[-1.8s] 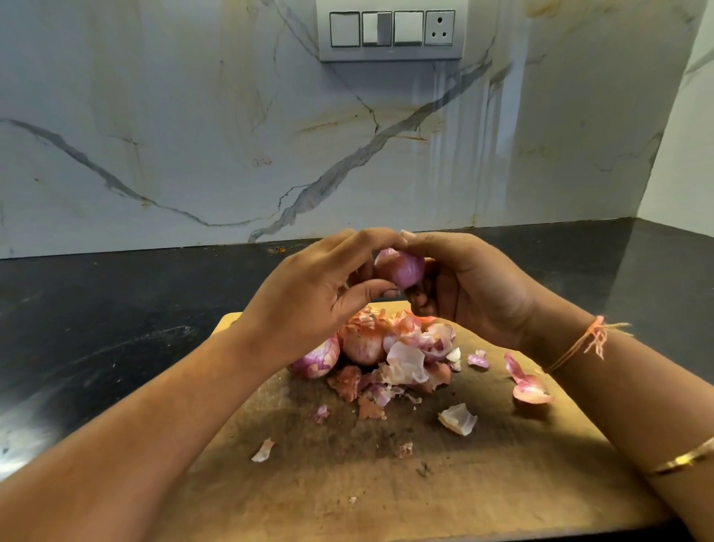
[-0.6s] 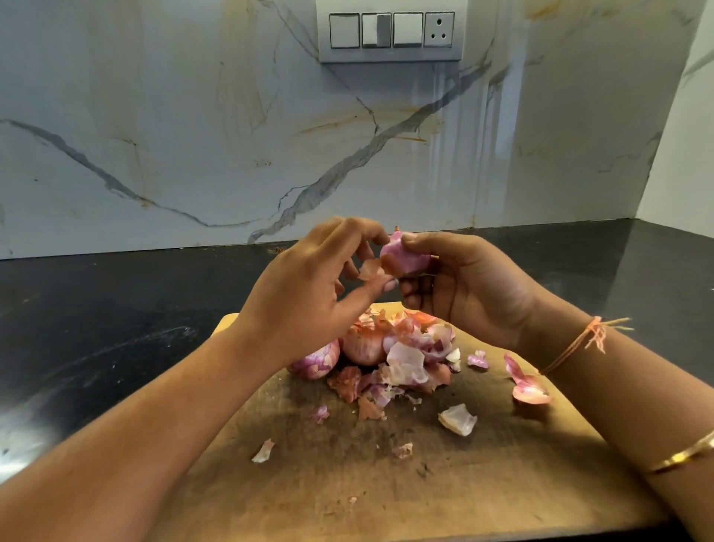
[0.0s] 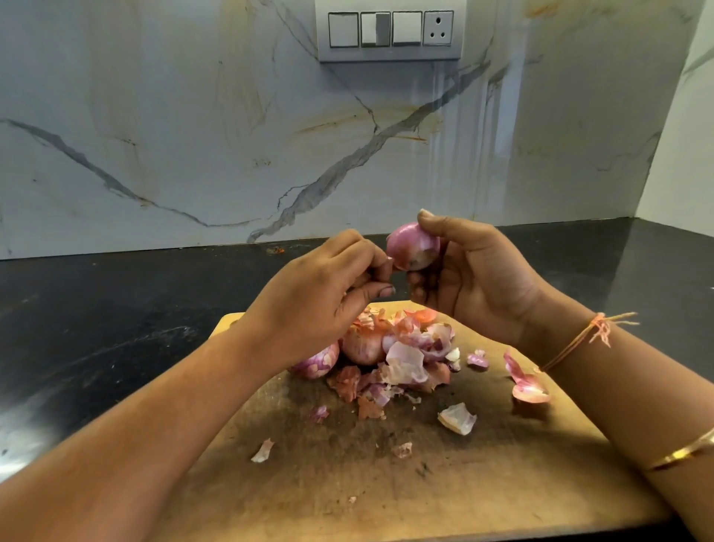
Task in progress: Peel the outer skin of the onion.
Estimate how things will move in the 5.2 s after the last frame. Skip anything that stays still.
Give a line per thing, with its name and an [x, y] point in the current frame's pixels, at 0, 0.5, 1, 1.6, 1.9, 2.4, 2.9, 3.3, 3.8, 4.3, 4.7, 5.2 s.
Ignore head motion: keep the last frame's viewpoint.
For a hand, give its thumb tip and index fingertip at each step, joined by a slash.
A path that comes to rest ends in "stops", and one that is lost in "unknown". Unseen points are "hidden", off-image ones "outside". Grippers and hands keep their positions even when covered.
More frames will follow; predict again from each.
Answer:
small red onion: [413, 247] [408, 254] [403, 261] [404, 263] [402, 266] [404, 266] [406, 265] [406, 265] [400, 264] [390, 249] stops
left hand: [387, 283]/[381, 277] [394, 275]/[379, 245] [380, 276]/[388, 246] [384, 278]/[382, 252] [384, 279]/[385, 241] [385, 277]/[389, 241] [385, 274]/[391, 246] [382, 272]/[392, 245] [405, 295]/[387, 242] [392, 269]/[374, 224] [389, 268]/[372, 225] [385, 265]/[377, 227]
right hand: [412, 218]/[390, 248] [415, 220]/[383, 243] [405, 227]/[381, 254] [402, 225]/[383, 256] [403, 229]/[381, 259] [404, 231]/[380, 262] [404, 229]/[380, 259] [407, 229]/[379, 259] [404, 229]/[378, 256] [402, 221]/[367, 256] stops

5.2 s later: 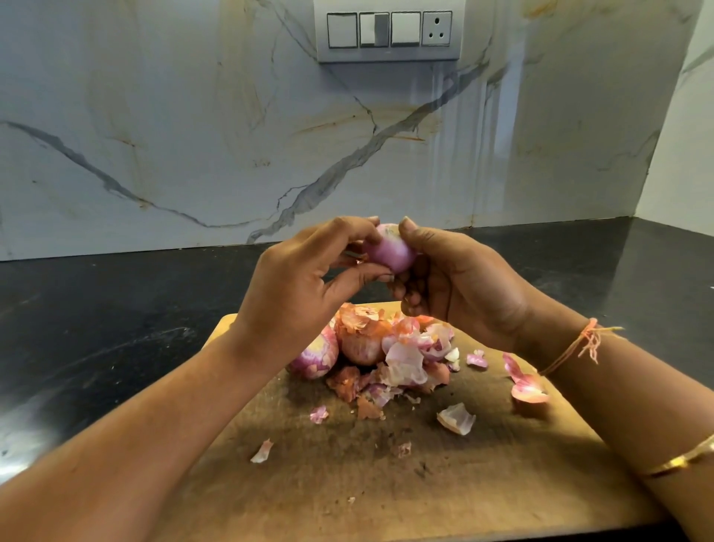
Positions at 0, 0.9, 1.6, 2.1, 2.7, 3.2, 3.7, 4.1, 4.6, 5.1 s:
small red onion: [389, 249] [384, 252] [387, 251] [381, 254] [381, 255] [385, 251] [385, 256] [385, 257] [378, 264] [389, 256]
left hand: [384, 266]/[375, 227] [368, 265]/[374, 231] [363, 253]/[369, 226] [383, 260]/[371, 239] [352, 236]/[357, 207] [373, 267]/[377, 229] [359, 247]/[370, 233] [360, 253]/[363, 250] [367, 254]/[361, 251] [358, 244]/[366, 239]
right hand: [399, 224]/[369, 257] [395, 251]/[367, 232] [398, 245]/[368, 234] [385, 263]/[366, 237] [375, 266]/[387, 189] [375, 268]/[364, 220] [371, 275]/[369, 230] [366, 273]/[364, 225] [353, 277]/[358, 228] [395, 251]/[372, 240]

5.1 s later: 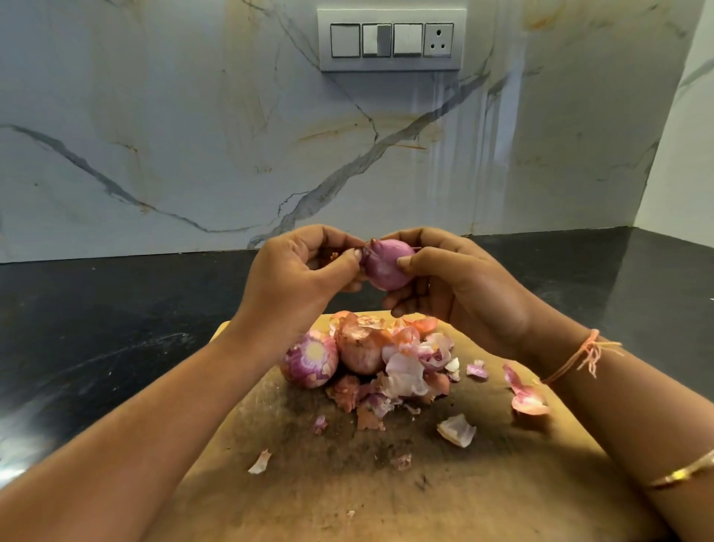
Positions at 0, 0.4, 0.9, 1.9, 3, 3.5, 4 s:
small red onion: [389, 265] [386, 261] [388, 270] [399, 279] [392, 267] [383, 258] [393, 251]
right hand: [396, 260]/[373, 249] [369, 272]/[365, 239] [382, 270]/[376, 259] [400, 259]/[375, 273] [377, 275]/[371, 250] [369, 279]/[363, 232] [397, 271]/[386, 230]

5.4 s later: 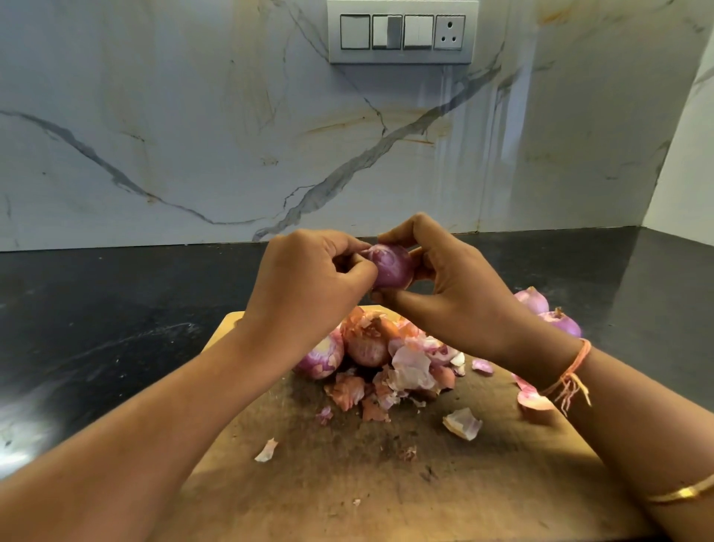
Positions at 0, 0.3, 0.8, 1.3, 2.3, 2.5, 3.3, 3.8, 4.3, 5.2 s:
small red onion: [389, 267] [393, 255] [398, 254] [390, 257] [401, 256] [398, 258] [392, 268] [399, 270] [395, 264] [406, 259]
left hand: [368, 255]/[377, 241] [356, 242]/[371, 246] [374, 249]/[383, 258] [383, 262]/[382, 250] [377, 252]/[383, 261] [391, 257]/[390, 243] [381, 265]/[385, 257] [364, 255]/[371, 269] [386, 265]/[394, 269] [363, 248]/[362, 267]
right hand: [367, 292]/[375, 247] [396, 277]/[375, 231] [396, 280]/[387, 236] [380, 277]/[369, 235] [409, 256]/[380, 254] [407, 259]/[376, 253] [395, 267]/[367, 264] [410, 274]/[371, 263] [400, 270]/[372, 246] [416, 250]/[380, 250]

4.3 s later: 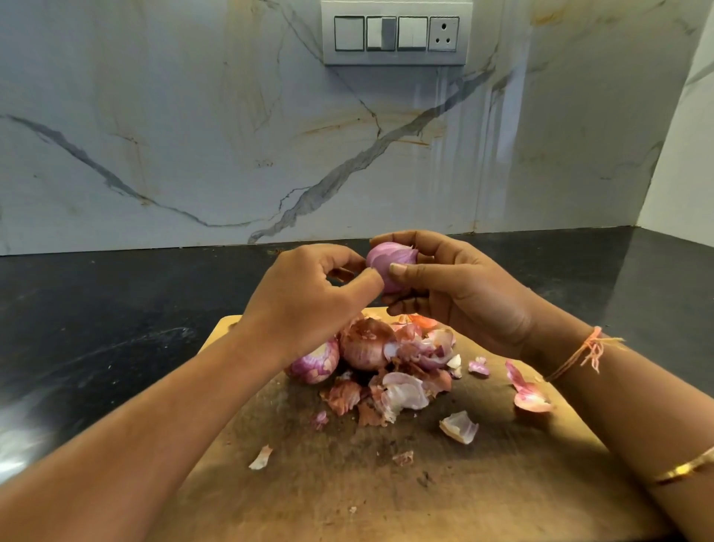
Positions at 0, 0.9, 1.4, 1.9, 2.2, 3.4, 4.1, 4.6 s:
small red onion: [390, 267] [401, 262] [395, 262] [384, 267] [395, 260] [391, 264] [416, 275] [439, 260]
left hand: [381, 268]/[390, 272] [358, 251]/[358, 270] [382, 260]/[368, 272] [367, 262]/[372, 269] [361, 249]/[366, 256] [379, 272]/[374, 274] [382, 274]/[369, 297] [384, 312]/[346, 340]
right hand: [395, 273]/[367, 249] [411, 252]/[375, 252] [407, 261]/[371, 255] [380, 265]/[364, 254] [413, 257]/[374, 249] [389, 258]/[371, 261] [412, 254]/[390, 274] [439, 241]/[413, 254]

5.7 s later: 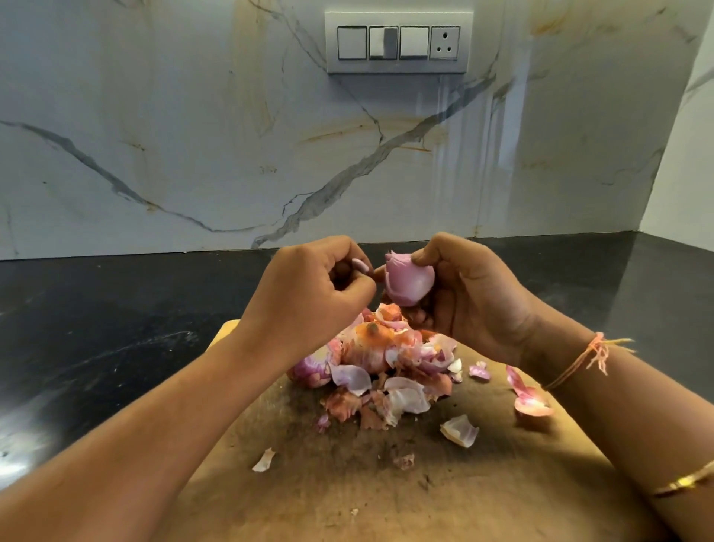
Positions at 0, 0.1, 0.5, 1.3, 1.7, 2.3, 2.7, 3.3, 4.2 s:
small red onion: [409, 279] [417, 272] [403, 274] [399, 270] [413, 264] [387, 275] [392, 267] [394, 277] [410, 262]
left hand: [362, 273]/[370, 279] [359, 269]/[364, 278] [390, 268]/[381, 284] [362, 259]/[365, 282] [369, 263]/[367, 289] [374, 272]/[366, 281] [361, 260]/[363, 279] [381, 262]/[382, 281] [378, 297]/[382, 302]
right hand: [407, 262]/[378, 279] [416, 257]/[381, 274] [406, 261]/[373, 265] [410, 259]/[366, 254] [418, 245]/[390, 252] [395, 269]/[365, 254] [405, 257]/[368, 248] [382, 270]/[376, 254] [419, 255]/[393, 246]

